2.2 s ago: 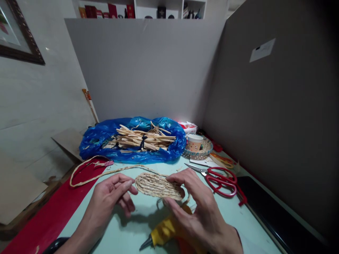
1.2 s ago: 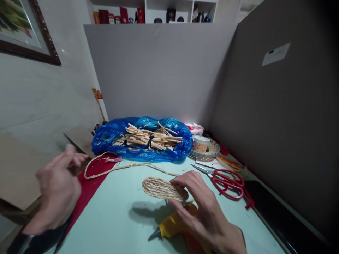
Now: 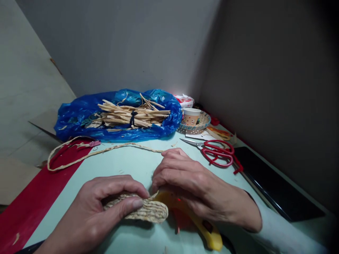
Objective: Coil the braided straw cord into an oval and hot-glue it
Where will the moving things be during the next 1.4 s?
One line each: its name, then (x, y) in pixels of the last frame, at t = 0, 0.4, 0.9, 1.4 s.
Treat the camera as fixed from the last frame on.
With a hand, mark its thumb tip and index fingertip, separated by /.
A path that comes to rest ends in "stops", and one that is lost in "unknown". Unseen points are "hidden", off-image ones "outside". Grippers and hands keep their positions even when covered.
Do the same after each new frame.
oval coil of braided straw cord: (139, 209) (141, 217) (121, 181) (123, 185)
left hand: (145, 195)/(147, 203) (143, 200)/(146, 207) (124, 174)/(125, 169) (126, 177)/(130, 179)
right hand: (167, 187)/(156, 200) (153, 192)/(151, 203) (175, 175)/(188, 184) (200, 212)/(193, 201)

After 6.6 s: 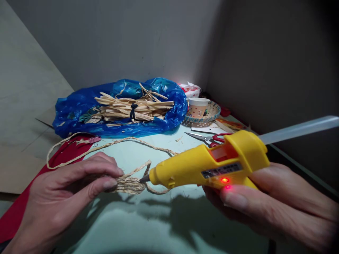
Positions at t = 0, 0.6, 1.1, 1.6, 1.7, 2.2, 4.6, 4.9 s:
oval coil of braided straw cord: (121, 184) (124, 187) (124, 188) (119, 184) (119, 184) (117, 183) (120, 183) (119, 172)
left hand: (114, 175)/(116, 172) (120, 179)/(124, 176) (120, 180)/(125, 176) (114, 174)/(115, 173) (114, 175)/(116, 173) (111, 173)/(111, 170) (119, 170)/(118, 171) (117, 163)/(117, 163)
right hand: (220, 190)/(215, 196) (208, 189)/(207, 200) (213, 187)/(214, 197) (226, 194)/(222, 205) (225, 196)/(223, 211) (219, 189)/(208, 193) unknown

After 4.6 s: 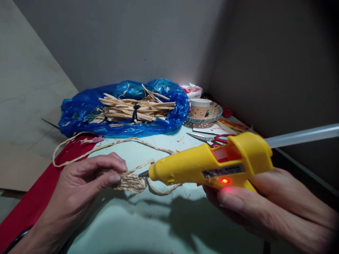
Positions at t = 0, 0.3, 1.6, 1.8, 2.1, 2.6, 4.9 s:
oval coil of braided straw cord: (123, 182) (122, 172) (127, 196) (129, 195) (129, 194) (131, 194) (133, 190)
left hand: (122, 170)/(122, 170) (120, 163)/(121, 163) (126, 183)/(133, 183) (127, 183)/(131, 182) (126, 183)/(129, 182) (128, 184)/(136, 182) (126, 185)/(138, 180)

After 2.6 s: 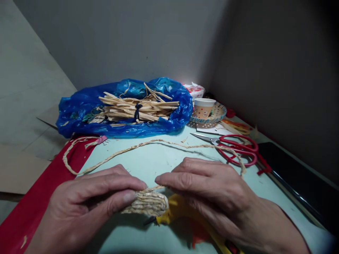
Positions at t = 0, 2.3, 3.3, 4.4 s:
oval coil of braided straw cord: (141, 202) (143, 197) (140, 185) (147, 200)
left hand: (136, 190)/(145, 188) (133, 191)/(148, 186) (135, 175)/(136, 171) (142, 175)/(146, 167)
right hand: (184, 188)/(158, 184) (179, 209)/(161, 188) (171, 181)/(161, 170) (165, 176)/(156, 158)

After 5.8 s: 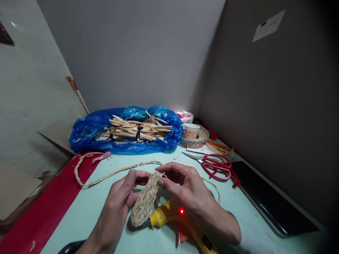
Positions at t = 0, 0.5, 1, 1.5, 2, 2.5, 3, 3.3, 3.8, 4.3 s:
oval coil of braided straw cord: (146, 199) (156, 179) (156, 177) (155, 176) (154, 182) (152, 178) (149, 186) (150, 197) (151, 202) (150, 215)
left hand: (141, 170)/(151, 174) (133, 167)/(129, 179) (142, 167)/(138, 182) (140, 165)/(140, 162) (136, 167)/(134, 182) (150, 176)/(149, 170) (148, 178)/(147, 177) (154, 179)/(157, 178) (156, 184)/(157, 187) (160, 187)/(156, 194)
right hand: (158, 178)/(155, 173) (168, 164)/(167, 161) (168, 162)/(166, 157) (167, 162)/(165, 156) (167, 163)/(164, 159) (164, 170)/(165, 161) (159, 177)/(151, 175) (159, 184)/(150, 169) (163, 178)/(162, 186) (157, 188)/(159, 195)

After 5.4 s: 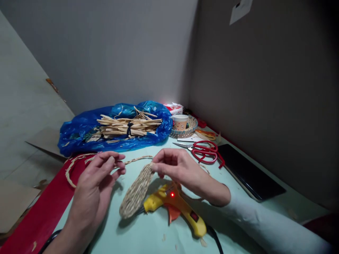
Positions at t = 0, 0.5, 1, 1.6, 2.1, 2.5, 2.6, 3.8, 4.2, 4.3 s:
oval coil of braided straw cord: (137, 191) (141, 197) (151, 201) (147, 203) (146, 202) (144, 203) (146, 202) (152, 187) (152, 182) hidden
left hand: (119, 157)/(119, 156) (133, 163)/(126, 181) (129, 163)/(124, 175) (141, 171)/(141, 172) (141, 171)/(141, 177) (131, 167)/(127, 185) (130, 166)/(126, 184) (129, 164)/(129, 158) stops
right hand: (147, 170)/(152, 172) (154, 168)/(153, 162) (154, 168)/(154, 170) (149, 171)/(148, 175) (145, 175)/(148, 180) (146, 173)/(149, 177) (146, 172)/(150, 175) (155, 158)/(150, 154) (155, 155)/(151, 150) unknown

